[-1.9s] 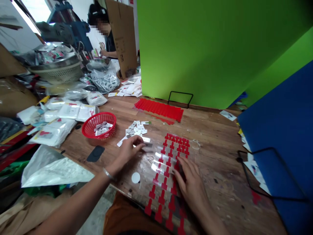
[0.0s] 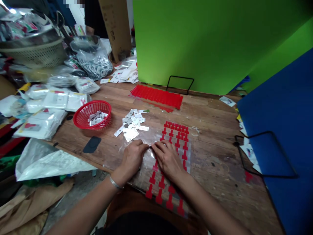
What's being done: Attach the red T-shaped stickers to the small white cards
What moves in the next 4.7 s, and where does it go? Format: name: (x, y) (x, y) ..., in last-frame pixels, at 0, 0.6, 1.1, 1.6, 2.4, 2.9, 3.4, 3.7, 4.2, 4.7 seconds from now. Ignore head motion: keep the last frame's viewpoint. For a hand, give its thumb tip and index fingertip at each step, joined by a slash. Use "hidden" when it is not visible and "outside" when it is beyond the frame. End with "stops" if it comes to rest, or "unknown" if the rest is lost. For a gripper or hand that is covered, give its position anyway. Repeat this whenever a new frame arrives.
small white card: (150, 147) (167, 133) (176, 129) (175, 128) (174, 147) (173, 148) (172, 148) (172, 148) (175, 147) (175, 147)
red T-shaped sticker: hidden hidden (182, 131) (186, 135) (180, 147) (179, 148) (177, 148) (175, 148) (178, 146) (178, 146)
left hand: (147, 147)/(149, 147) (167, 134)/(166, 135) (178, 128)/(177, 128) (176, 129)/(175, 128) (177, 153)/(175, 145) (179, 154)/(175, 146) (178, 155)/(174, 146) (175, 150)/(172, 145) (178, 147)/(175, 144) (180, 148)/(176, 145)
right hand: (156, 152)/(150, 144) (186, 133)/(183, 134) (183, 135)/(181, 135) (188, 134)/(188, 136) (178, 149)/(183, 147) (177, 149)/(181, 148) (176, 150)/(179, 148) (176, 151)/(177, 149) (183, 145)/(182, 146) (182, 144)/(182, 145)

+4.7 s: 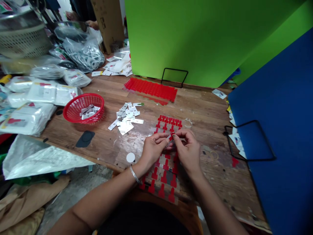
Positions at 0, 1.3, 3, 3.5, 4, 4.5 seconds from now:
small white card: (169, 138) (165, 143) hidden hidden hidden hidden
small white card: hidden hidden hidden (133, 134) (136, 129) (157, 114)
red T-shaped sticker: (172, 136) (167, 141) hidden hidden hidden hidden
left hand: (173, 138)/(169, 136) (170, 142)/(166, 144) unknown
right hand: (176, 135)/(176, 136) (168, 138)/(168, 144) (137, 137)/(135, 135) (139, 139)/(134, 134) (165, 122)/(163, 122) (166, 116)/(164, 117)

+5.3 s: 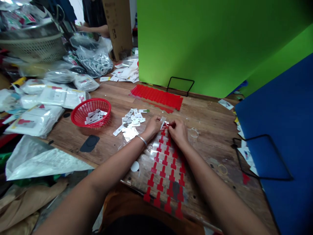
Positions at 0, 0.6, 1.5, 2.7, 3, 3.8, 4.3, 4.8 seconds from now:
small white card: (162, 123) (163, 134) (161, 149) (161, 149) (161, 149) (161, 149) (162, 150) (164, 151)
red T-shaped sticker: (166, 125) (170, 136) (165, 150) (163, 151) (163, 151) (163, 151) (164, 150) (167, 149)
left hand: (164, 121)/(162, 120) (164, 137)/(163, 132) (164, 156)/(164, 149) (163, 154)/(164, 148) (162, 154)/(165, 148) (163, 154)/(164, 148) (165, 152)/(163, 149) (167, 154)/(164, 149)
right hand: (171, 126)/(169, 126) (172, 137)/(176, 136) (163, 151)/(167, 150) (165, 150)/(168, 150) (164, 151)/(167, 150) (164, 150)/(167, 150) (165, 151)/(166, 151) (170, 149)/(170, 151)

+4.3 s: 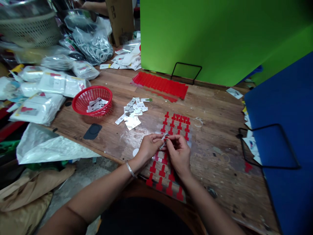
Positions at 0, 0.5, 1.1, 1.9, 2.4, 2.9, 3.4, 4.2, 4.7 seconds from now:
small white card: (164, 138) (167, 139) (168, 140) (166, 144) (91, 101) hidden hidden hidden hidden
small white card: hidden hidden hidden hidden hidden hidden (147, 100) (146, 103) (147, 133)
left hand: (167, 140)/(166, 137) (170, 142)/(167, 138) (172, 143)/(170, 139) (174, 145)/(170, 146) (98, 99)/(98, 94) (138, 103)/(137, 100) (146, 100)/(145, 99) (146, 103)/(145, 102) (146, 134)/(147, 133)
right hand: (167, 139)/(169, 139) (173, 137)/(173, 139) (173, 137)/(174, 138) (170, 139)/(171, 146) (171, 140)/(169, 144) (167, 142)/(165, 146) (168, 143)/(166, 147) (170, 144)/(168, 147) (164, 143)/(160, 140)

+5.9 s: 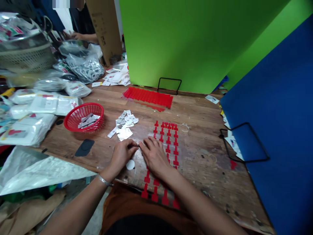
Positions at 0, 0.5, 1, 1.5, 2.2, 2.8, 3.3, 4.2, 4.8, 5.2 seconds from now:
small white card: (137, 146) (149, 133) (158, 120) (160, 120) (158, 149) (158, 151) stops
red T-shaped sticker: hidden hidden (165, 125) (164, 126) (164, 148) (161, 152) stops
left hand: (136, 148)/(137, 147) (153, 133)/(148, 132) (160, 121)/(159, 119) (162, 121)/(161, 120) (160, 151)/(159, 144) (160, 156)/(161, 149) (160, 155)/(162, 148) (159, 154)/(159, 149) (162, 153)/(160, 150) (162, 154)/(159, 150)
right hand: (144, 151)/(139, 142) (172, 127)/(171, 128) (168, 123)/(166, 124) (168, 125)/(167, 125) (164, 148)/(167, 146) (160, 152)/(163, 150) (160, 152)/(163, 151) (164, 148)/(164, 149) stops

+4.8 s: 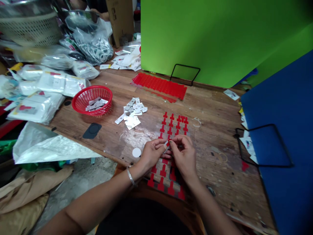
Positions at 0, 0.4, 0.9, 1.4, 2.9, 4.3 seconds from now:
small white card: (167, 142) (167, 144) (167, 146) (87, 94) hidden hidden
small white card: hidden hidden hidden hidden (160, 145) (177, 113)
left hand: (172, 145)/(169, 142) (172, 146)/(168, 142) (175, 150)/(173, 144) (92, 96)/(90, 90) (158, 143)/(160, 141) (179, 111)/(177, 112)
right hand: (173, 141)/(173, 142) (171, 141)/(172, 139) (173, 139)/(174, 146) (175, 143)/(173, 146) (165, 143)/(163, 143) (184, 117)/(183, 118)

